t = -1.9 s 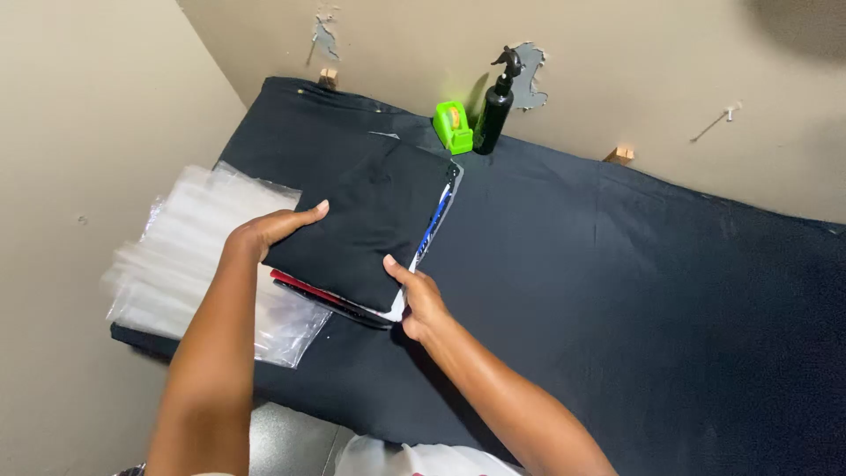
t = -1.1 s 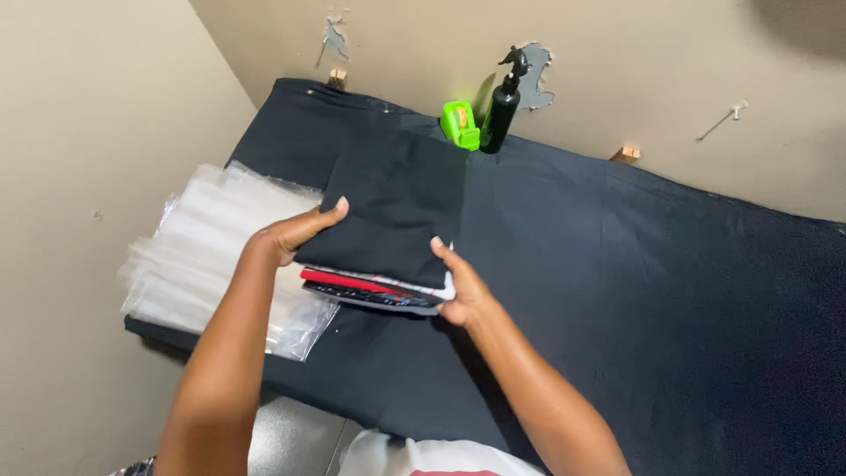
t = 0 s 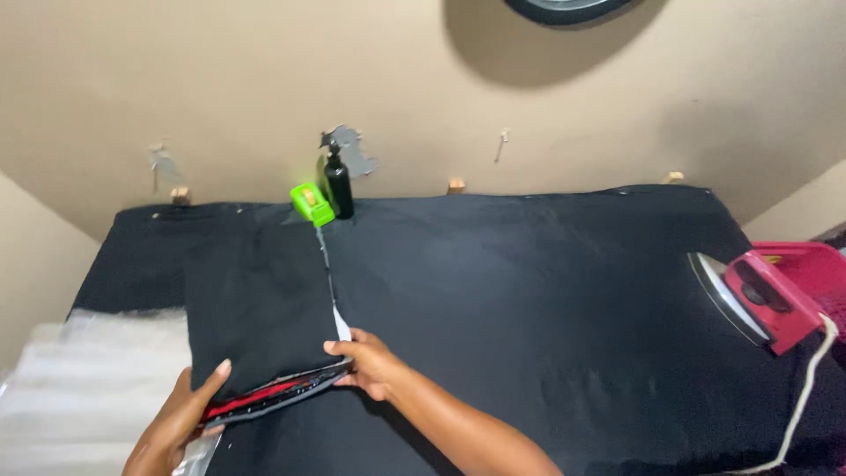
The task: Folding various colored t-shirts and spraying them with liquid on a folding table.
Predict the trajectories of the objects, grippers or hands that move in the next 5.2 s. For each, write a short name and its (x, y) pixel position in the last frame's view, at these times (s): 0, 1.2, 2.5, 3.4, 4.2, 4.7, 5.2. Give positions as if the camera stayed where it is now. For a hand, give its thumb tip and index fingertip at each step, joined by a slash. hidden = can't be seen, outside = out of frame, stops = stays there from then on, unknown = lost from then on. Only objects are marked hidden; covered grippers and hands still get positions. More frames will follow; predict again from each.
stack of folded shirts: (264, 331) (271, 326) (292, 332) stops
folded black t-shirt: (260, 311) (261, 310) hidden hidden (284, 315) stops
pink clothes iron: (756, 301) (756, 301) (776, 306) outside hidden hidden hidden
left hand: (229, 361)/(206, 374) (204, 425)/(221, 414) (546, 349)/(542, 349) (602, 326)/(594, 324) (494, 380)/(489, 372) (320, 418)/(318, 409) (330, 371)/(329, 360)
right hand: (328, 342)/(329, 333) (373, 340)/(362, 343) (756, 292)/(773, 270) outside (589, 350)/(592, 341) (368, 357)/(365, 343) (345, 339)/(339, 308)

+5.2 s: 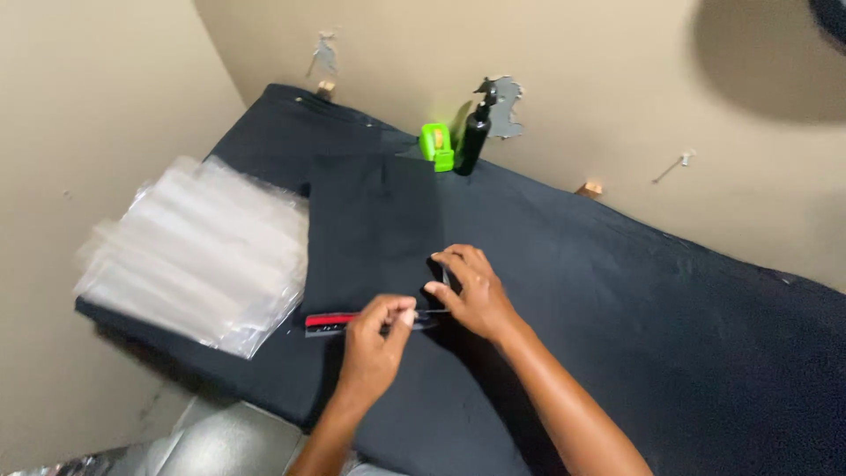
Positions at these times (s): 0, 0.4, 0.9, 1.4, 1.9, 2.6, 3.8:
green tape dispenser: (438, 145) (441, 144) (436, 161) (447, 170) (595, 244) (833, 427) (830, 420)
black spray bottle: (475, 134) (475, 134) (485, 131) (579, 205) (791, 380) outside outside
left hand: (406, 313)/(409, 303) (438, 150)/(429, 130) (431, 154)/(432, 140) (463, 158)/(439, 143) (616, 245)/(587, 208) outside/(826, 389) (434, 362)/(409, 339)
right hand: (429, 290)/(436, 258) (489, 219)/(501, 198) (459, 157)/(492, 128) (553, 219)/(577, 200) (758, 380)/(785, 373) outside (559, 366)/(567, 354)

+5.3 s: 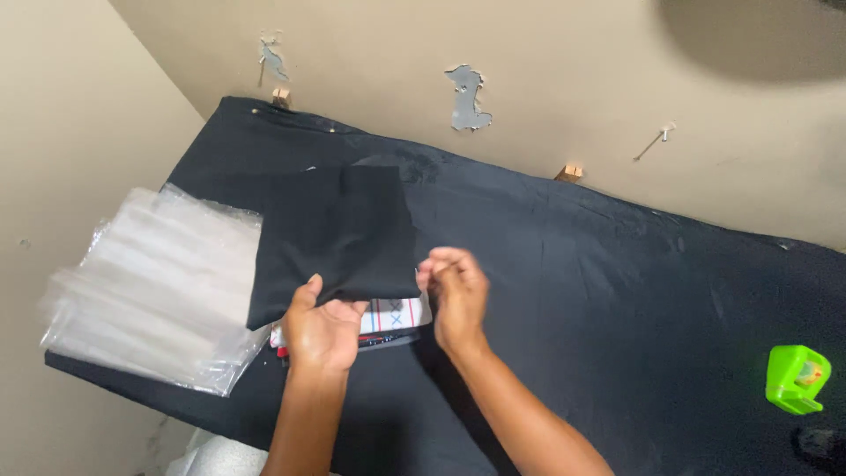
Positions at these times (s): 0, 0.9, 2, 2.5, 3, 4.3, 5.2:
folded black t-shirt: (334, 241) (528, 316) (587, 372) (573, 375) stops
black spray bottle: (822, 442) (822, 442) (822, 442) (822, 442) (822, 442) (651, 469) (650, 433)
left hand: (315, 277)/(334, 258) (467, 343)/(478, 348) (567, 391)/(552, 347) (607, 372)/(584, 328) (581, 466)/(562, 402) (519, 416)/(509, 385) (512, 307)/(502, 307)
right hand: (433, 270)/(427, 263) (627, 332)/(592, 303) (706, 414)/(720, 387) (635, 381)/(652, 350) outside (669, 426)/(660, 389) (678, 364)/(666, 351)

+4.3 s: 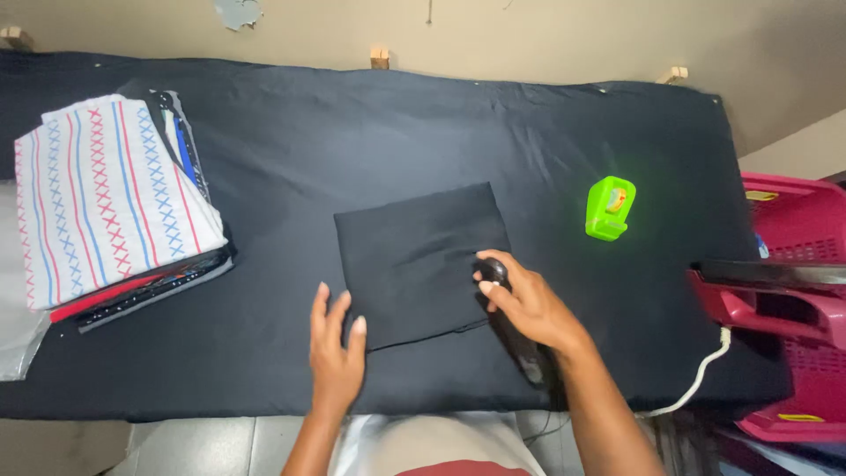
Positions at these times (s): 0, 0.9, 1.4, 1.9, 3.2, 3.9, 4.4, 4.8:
black spray bottle: (516, 328) (514, 298) (516, 366) (454, 382) (527, 302) (597, 193) (600, 173) (600, 173)
left hand: (360, 321)/(346, 296) (350, 221)/(343, 223) (349, 221)/(343, 221) (349, 219)/(344, 220) (495, 244)/(486, 208) (495, 236)/(487, 200) (471, 252)/(452, 207) (422, 272)/(395, 238)
right hand: (487, 287)/(482, 257) (500, 230)/(495, 222) (485, 312)/(482, 281) (430, 364)/(425, 326) (512, 240)/(510, 213) (632, 146)/(658, 115) (639, 174)/(730, 159) (425, 259)/(429, 228)

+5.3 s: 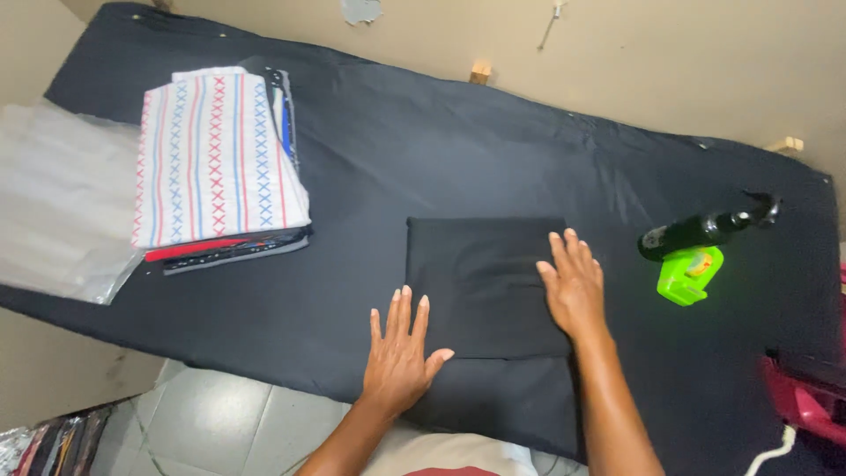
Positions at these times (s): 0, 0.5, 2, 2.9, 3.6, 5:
white shirt with red and blue pattern: (217, 159) (217, 159) (230, 154) (240, 197) (508, 309) (508, 303)
left hand: (449, 351)/(419, 298) (446, 275)/(420, 236) (222, 187)/(246, 179) (181, 255)/(195, 228) (442, 308)/(433, 273) (438, 363)/(432, 303)
right hand: (542, 263)/(557, 234) (550, 285)/(564, 258) (244, 204)/(241, 195) (301, 119)/(257, 112) (644, 337)/(594, 275) (597, 319)/(620, 297)

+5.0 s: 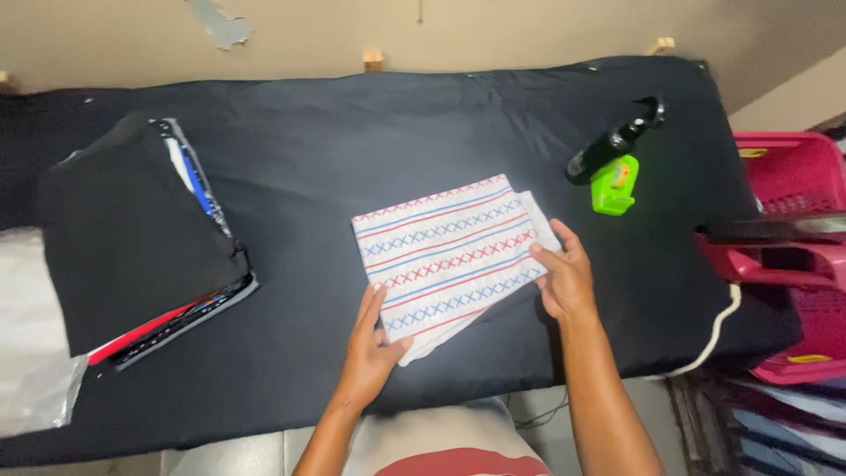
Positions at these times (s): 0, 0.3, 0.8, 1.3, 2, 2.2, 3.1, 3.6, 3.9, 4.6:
black spray bottle: (609, 145) (609, 145) (609, 145) (609, 145) (617, 167) (543, 255) (547, 287) (554, 356) (517, 378) (501, 368)
left hand: (408, 339)/(385, 287) (401, 350)/(379, 312) (455, 256)/(436, 218) (457, 262)/(425, 227) (374, 226)/(368, 219) (366, 222)/(361, 216) (361, 211)/(357, 209) stops
right hand: (534, 248)/(549, 221) (541, 265)/(549, 241) (463, 243)/(462, 207) (569, 196)/(611, 167) (616, 129)/(631, 94) (529, 215)/(516, 194) (534, 235)/(529, 226) (534, 313)/(527, 279) (487, 345)/(473, 301) (467, 344)/(447, 304)

